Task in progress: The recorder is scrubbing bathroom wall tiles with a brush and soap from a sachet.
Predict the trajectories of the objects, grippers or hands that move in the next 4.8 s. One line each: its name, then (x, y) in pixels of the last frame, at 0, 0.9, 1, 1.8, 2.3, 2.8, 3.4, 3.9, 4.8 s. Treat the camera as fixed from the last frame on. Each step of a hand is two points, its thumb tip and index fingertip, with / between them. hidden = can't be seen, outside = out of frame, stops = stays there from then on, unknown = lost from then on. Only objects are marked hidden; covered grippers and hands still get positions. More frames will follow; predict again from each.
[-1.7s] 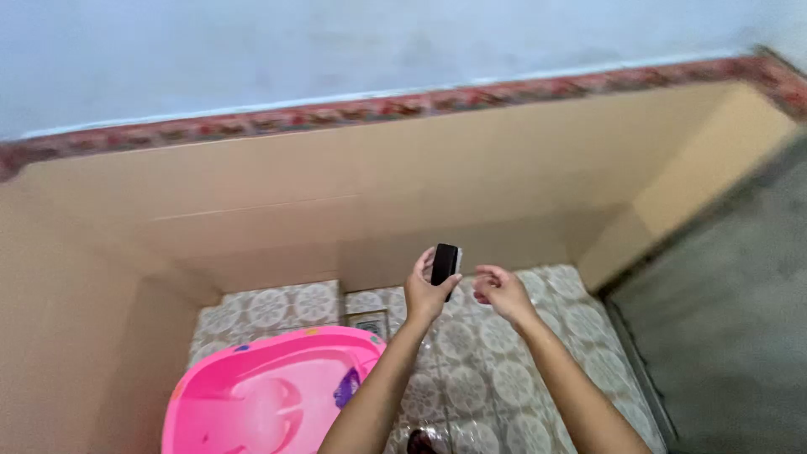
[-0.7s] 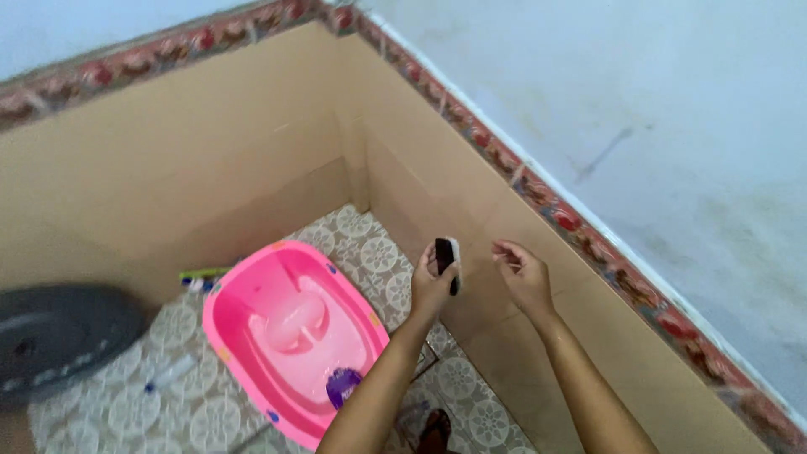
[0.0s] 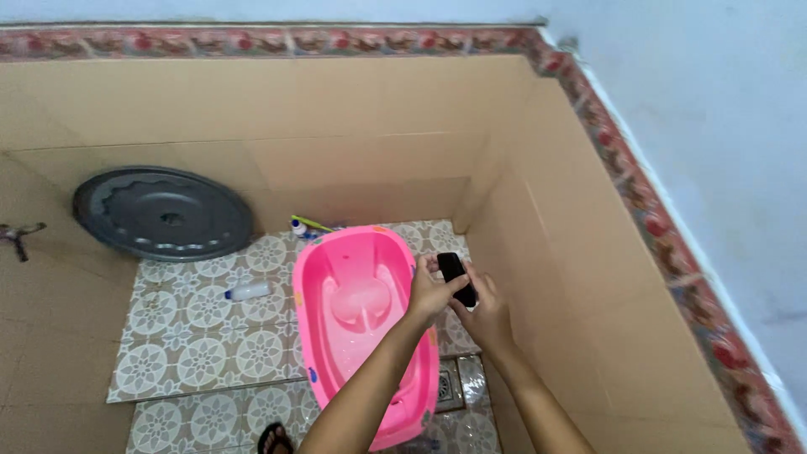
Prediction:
black scrub brush: (458, 279) (199, 208) (208, 199) (271, 93) (253, 81) (279, 94) (276, 81) (291, 126) (290, 112)
left hand: (465, 276)/(442, 259) (206, 207)/(192, 196) (209, 198)/(201, 188) (202, 40)/(199, 12) (198, 32)/(199, 9) (197, 33)/(197, 12) (204, 37)/(201, 13) stops
right hand: (450, 302)/(467, 259) (203, 224)/(208, 189) (207, 214)/(217, 182) (262, 96)/(289, 86) (240, 82)/(269, 79) (275, 96)/(299, 90) (269, 89)/(285, 75) (283, 124)/(298, 123) (282, 108)/(307, 107)

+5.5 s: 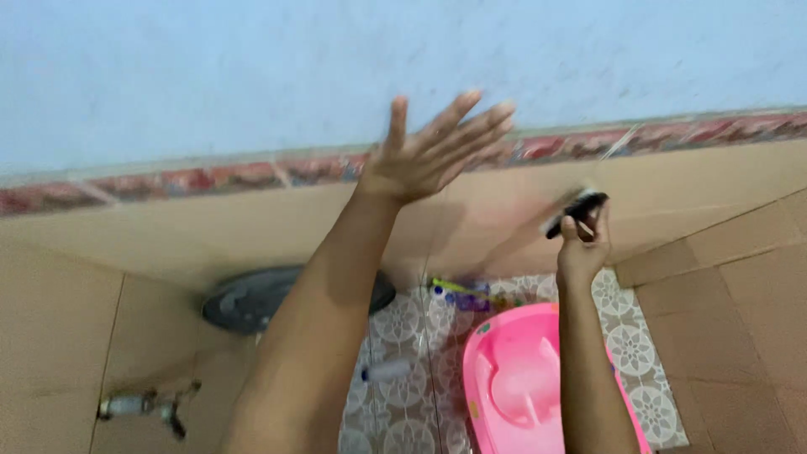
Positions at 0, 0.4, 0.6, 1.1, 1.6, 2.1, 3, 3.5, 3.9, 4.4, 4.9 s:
black scrub brush: (576, 213) (456, 336) (407, 375) (364, 418) outside outside outside outside outside outside outside
left hand: (474, 155)/(503, 117) (403, 354)/(382, 317) (406, 418)/(378, 380) (364, 453)/(338, 415) outside outside outside outside outside outside outside
right hand: (571, 220)/(615, 204) (462, 341)/(462, 329) (418, 377)/(414, 362) (375, 424)/(373, 400) outside outside outside outside outside outside outside

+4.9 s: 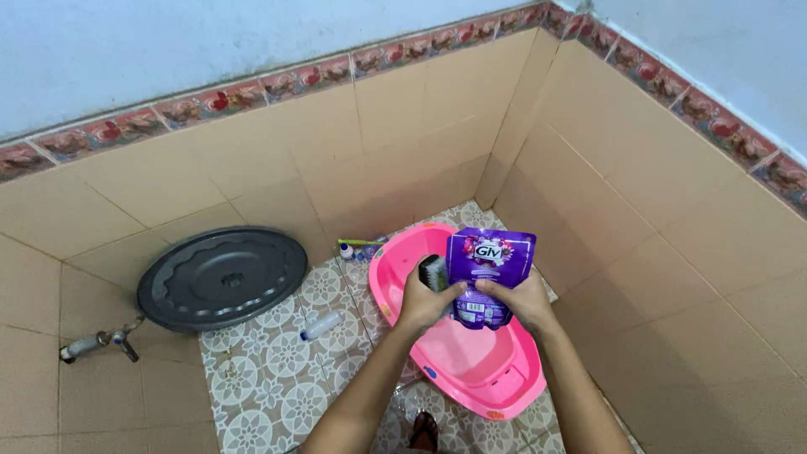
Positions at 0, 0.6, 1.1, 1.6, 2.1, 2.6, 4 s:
black scrub brush: (434, 272) (430, 279) (422, 264) (425, 266) (431, 268) (434, 274) (475, 339)
purple Giv soap sachet: (488, 277) (481, 281) (465, 279) (471, 278) (475, 277) (485, 283) (510, 385)
left hand: (465, 286)/(443, 259) (416, 250)/(422, 238) (456, 284)/(432, 239) (450, 267)/(442, 251) (449, 259)/(445, 254) (447, 262)/(445, 256) (470, 322)/(480, 324)
right hand: (479, 282)/(487, 264) (475, 284)/(479, 271) (465, 283)/(468, 266) (466, 283)/(471, 268) (470, 281)/(474, 268) (480, 284)/(485, 275) (507, 398)/(512, 407)

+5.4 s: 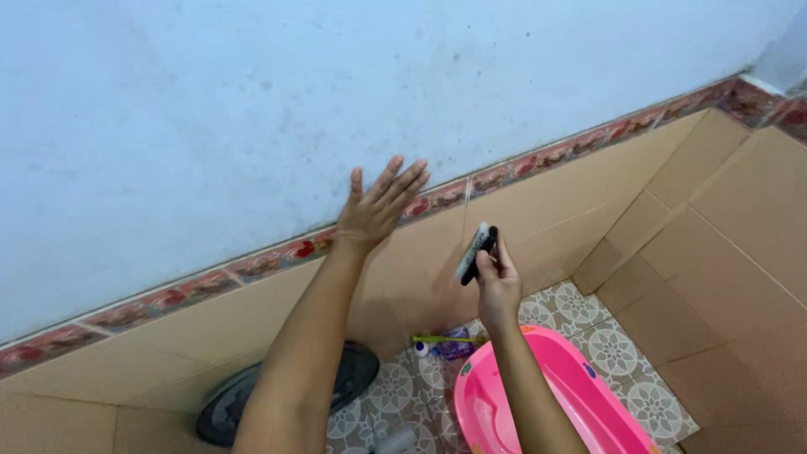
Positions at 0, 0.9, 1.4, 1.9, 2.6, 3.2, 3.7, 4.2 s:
black scrub brush: (477, 253) (521, 199) (483, 188) (502, 192) (500, 246) (514, 236) (491, 261) (471, 231)
left hand: (396, 191)/(423, 168) (414, 197)/(430, 172) (414, 193)/(431, 171) stops
right hand: (483, 254)/(496, 232) (512, 199)/(539, 189) (471, 197)/(496, 174) (493, 201)/(516, 182) (500, 242)/(523, 234) (512, 231)/(534, 227) (491, 250)/(500, 248) (470, 238)/(488, 225)

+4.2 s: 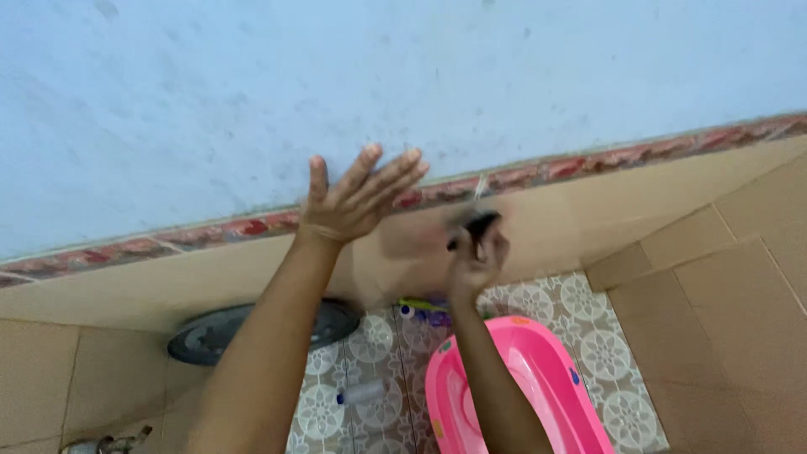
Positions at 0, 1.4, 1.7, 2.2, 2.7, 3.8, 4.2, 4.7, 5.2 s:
black scrub brush: (474, 227) (562, 185) (395, 215) (390, 223) (346, 237) (412, 275) (413, 265) (483, 230) (496, 209)
left hand: (398, 182)/(422, 160) (387, 192)/(409, 167) (239, 204)/(223, 181) (231, 206)/(226, 183) (234, 212)/(234, 187) (230, 211)/(235, 189) (228, 212)/(234, 191) (230, 212)/(236, 185) (237, 210)/(236, 185)
right hand: (471, 235)/(497, 224) (550, 178)/(606, 168) (378, 219)/(405, 214) (370, 226)/(401, 230) (338, 252)/(359, 237) (412, 268)/(429, 260) (415, 261)/(439, 253) (478, 224)/(516, 223) (488, 207)/(507, 202)

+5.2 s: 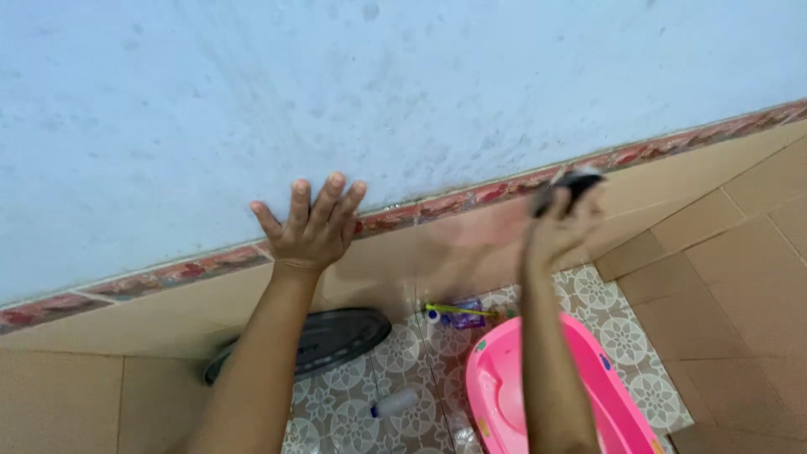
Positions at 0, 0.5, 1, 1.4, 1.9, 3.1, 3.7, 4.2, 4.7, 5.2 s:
black scrub brush: (567, 189) (585, 177) (488, 203) (316, 237) (279, 250) (262, 263) (356, 263) (383, 249) (400, 253) (296, 279)
left hand: (349, 203)/(360, 176) (349, 201)/(360, 177) (246, 235)/(233, 209) (203, 237)/(187, 217) (191, 241)/(182, 222) (198, 246)/(192, 223) (201, 245)/(196, 220) (198, 252)/(195, 229) (202, 251)/(195, 228) (196, 257)/(196, 229)
right hand: (561, 188)/(576, 183) (577, 169)/(603, 168) (471, 201)/(525, 179) (301, 247)/(334, 220) (289, 255)/(315, 233) (269, 275)/(273, 247) (336, 269)/(366, 254) (369, 255)/(403, 242) (380, 260)/(420, 247) (296, 285)/(313, 269)

